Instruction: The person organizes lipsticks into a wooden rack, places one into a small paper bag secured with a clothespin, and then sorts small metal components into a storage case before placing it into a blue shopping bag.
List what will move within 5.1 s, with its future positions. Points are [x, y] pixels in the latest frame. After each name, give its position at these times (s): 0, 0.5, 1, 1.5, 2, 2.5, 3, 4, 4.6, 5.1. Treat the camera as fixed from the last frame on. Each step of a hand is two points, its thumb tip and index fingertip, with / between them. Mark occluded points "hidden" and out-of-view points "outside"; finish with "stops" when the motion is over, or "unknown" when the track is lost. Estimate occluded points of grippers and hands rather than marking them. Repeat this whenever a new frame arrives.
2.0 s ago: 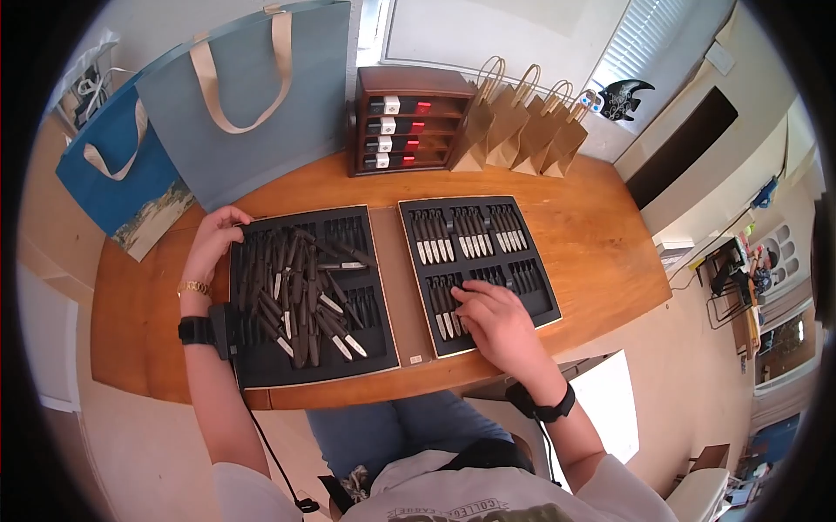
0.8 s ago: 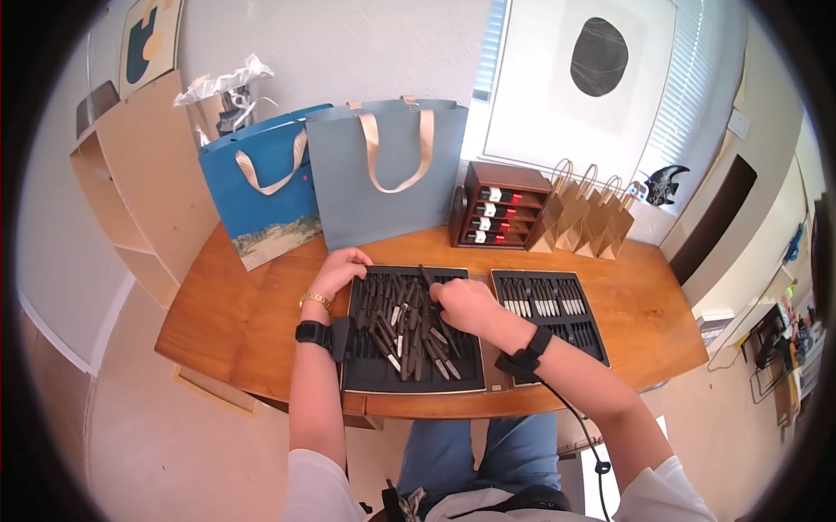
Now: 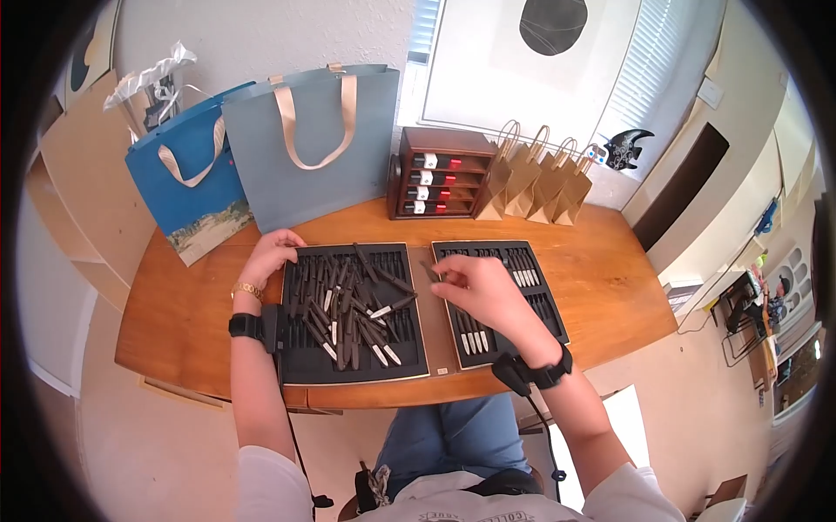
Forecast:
dark metal nib-shaped piece with silver tip: [430, 271] [488, 311] [486, 310] [489, 308] [489, 306] [490, 296] stops
dark metal nib-shaped piece with silver tip: [392, 308] [392, 308] [392, 308] [392, 308] [392, 308] [392, 308] [392, 308] [392, 308] [379, 304] [505, 301]
right hand: [439, 289]/[442, 273] [487, 324]/[493, 307] [490, 325]/[489, 309] [494, 330]/[490, 314] [496, 337]/[491, 315] [493, 349]/[481, 327] [474, 349]/[473, 320] [462, 370]/[471, 314] [401, 313]/[394, 306] [510, 315]/[509, 304]

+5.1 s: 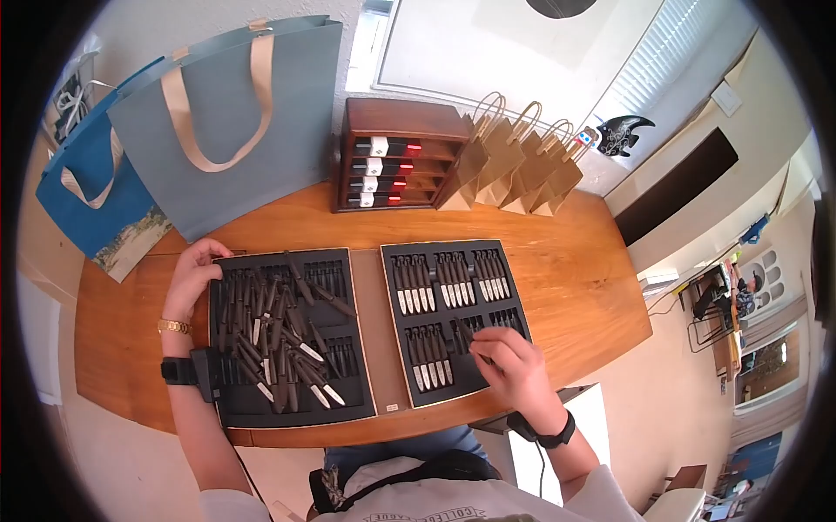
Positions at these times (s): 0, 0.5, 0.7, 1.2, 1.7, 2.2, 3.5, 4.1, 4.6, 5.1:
dark metal nib-shaped piece with silver tip: [315, 335] [315, 335] [315, 335] [315, 335] [315, 335] [315, 335] [482, 336] [473, 339] [468, 339] [478, 343]
right hand: [473, 356]/[472, 348] [471, 366]/[470, 356] [468, 370]/[467, 356] [469, 366]/[468, 355] [472, 365]/[468, 352] [416, 377]/[410, 364] [487, 354]/[491, 345] [480, 354]/[483, 346] [475, 351]/[477, 345] [477, 355]/[472, 335]

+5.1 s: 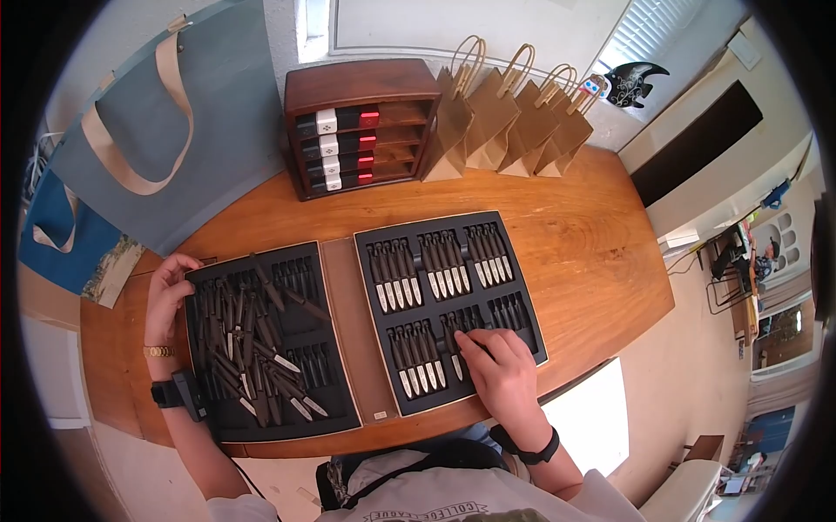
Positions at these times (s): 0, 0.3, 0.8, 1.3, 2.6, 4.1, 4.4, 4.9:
dark metal nib-shaped piece with silver tip: [473, 341] [475, 341] [478, 337] [483, 357] [465, 352] [461, 337] [460, 336] [460, 348]
right hand: [472, 355]/[463, 334] [471, 359]/[462, 335] [473, 367]/[462, 333] [471, 354]/[480, 343] [463, 360]/[470, 354] [464, 351]/[462, 335] stops

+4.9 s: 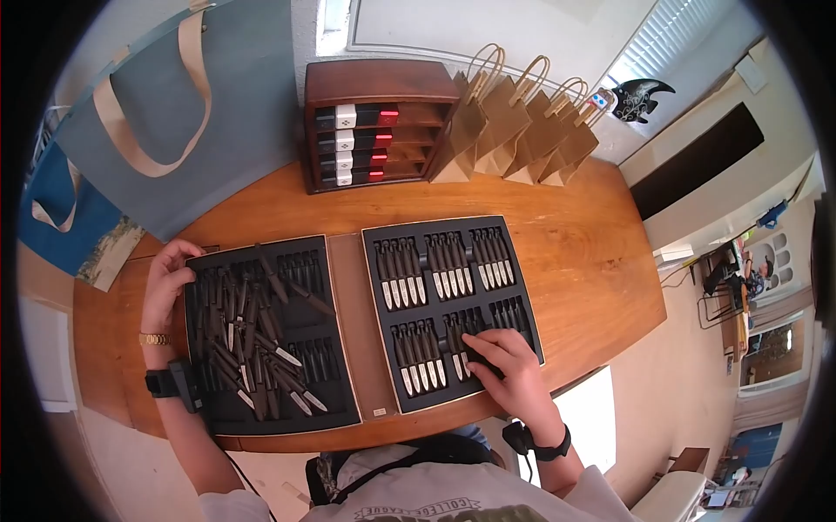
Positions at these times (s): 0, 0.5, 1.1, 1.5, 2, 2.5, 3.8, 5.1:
dark metal nib-shaped piece with silver tip: [303, 390] [303, 390] [289, 377] [281, 369] [458, 352] [477, 328] [471, 339] [471, 337]
right hand: [473, 364]/[468, 339] [472, 366]/[464, 343] [288, 391]/[278, 366] [285, 391]/[278, 364] [461, 349]/[470, 316] [492, 335]/[507, 337] [477, 347]/[475, 330] [476, 358]/[469, 340]

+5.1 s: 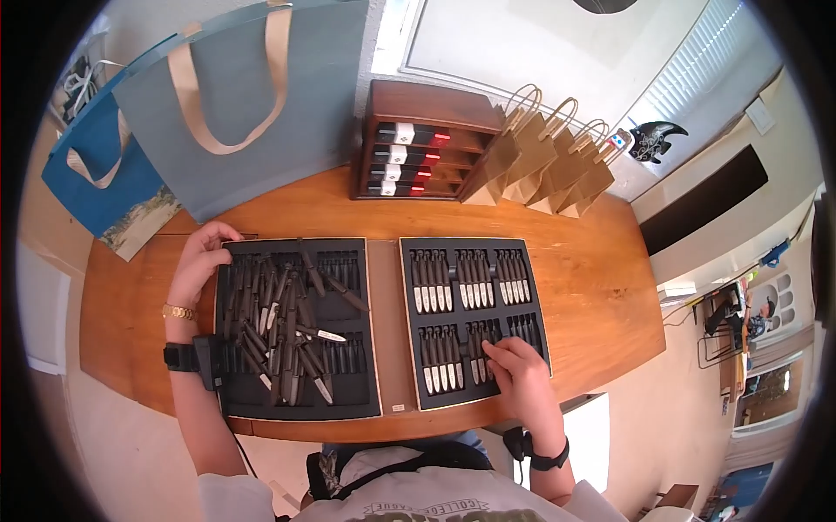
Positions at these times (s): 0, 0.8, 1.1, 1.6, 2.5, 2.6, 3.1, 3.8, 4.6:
dark metal nib-shaped piece with silver tip: [315, 377] [310, 360] [310, 368] [448, 377] [445, 374] [473, 364] [478, 371] [434, 375] [446, 375]
right hand: [494, 363]/[489, 346] [319, 381]/[314, 361] [331, 390]/[325, 365] [461, 382]/[465, 368] [471, 373]/[470, 353] [486, 364]/[489, 341] [485, 366]/[491, 351] [456, 377]/[460, 368] [460, 381]/[464, 372]

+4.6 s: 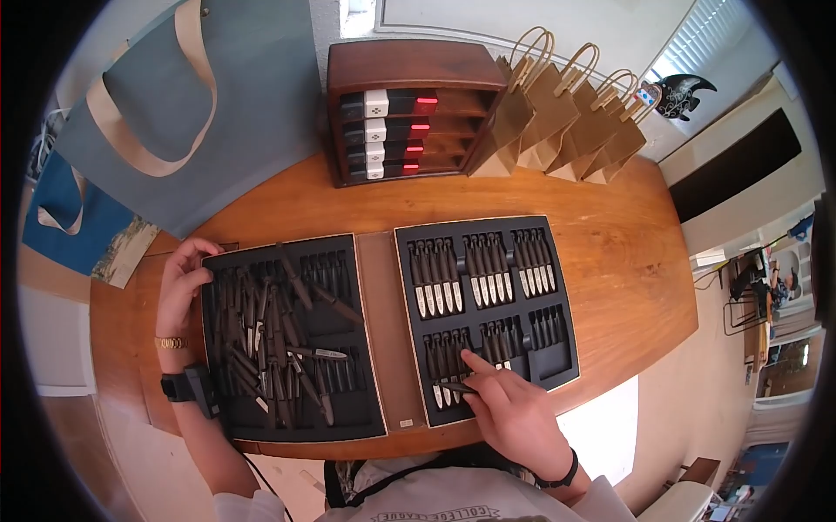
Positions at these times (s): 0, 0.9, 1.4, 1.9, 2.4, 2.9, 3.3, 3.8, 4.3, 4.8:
dark metal nib-shaped piece with silver tip: [457, 386] [443, 388] [431, 389] [428, 390] [431, 396] [518, 342] [517, 346] stops
right hand: [473, 396]/[476, 388] [464, 394]/[466, 384] [455, 398]/[455, 389] [454, 398]/[456, 391] [454, 402]/[456, 392] [516, 358]/[524, 346] [518, 361]/[523, 348] [511, 363]/[519, 344] [515, 357]/[531, 354] [515, 356]/[525, 347]

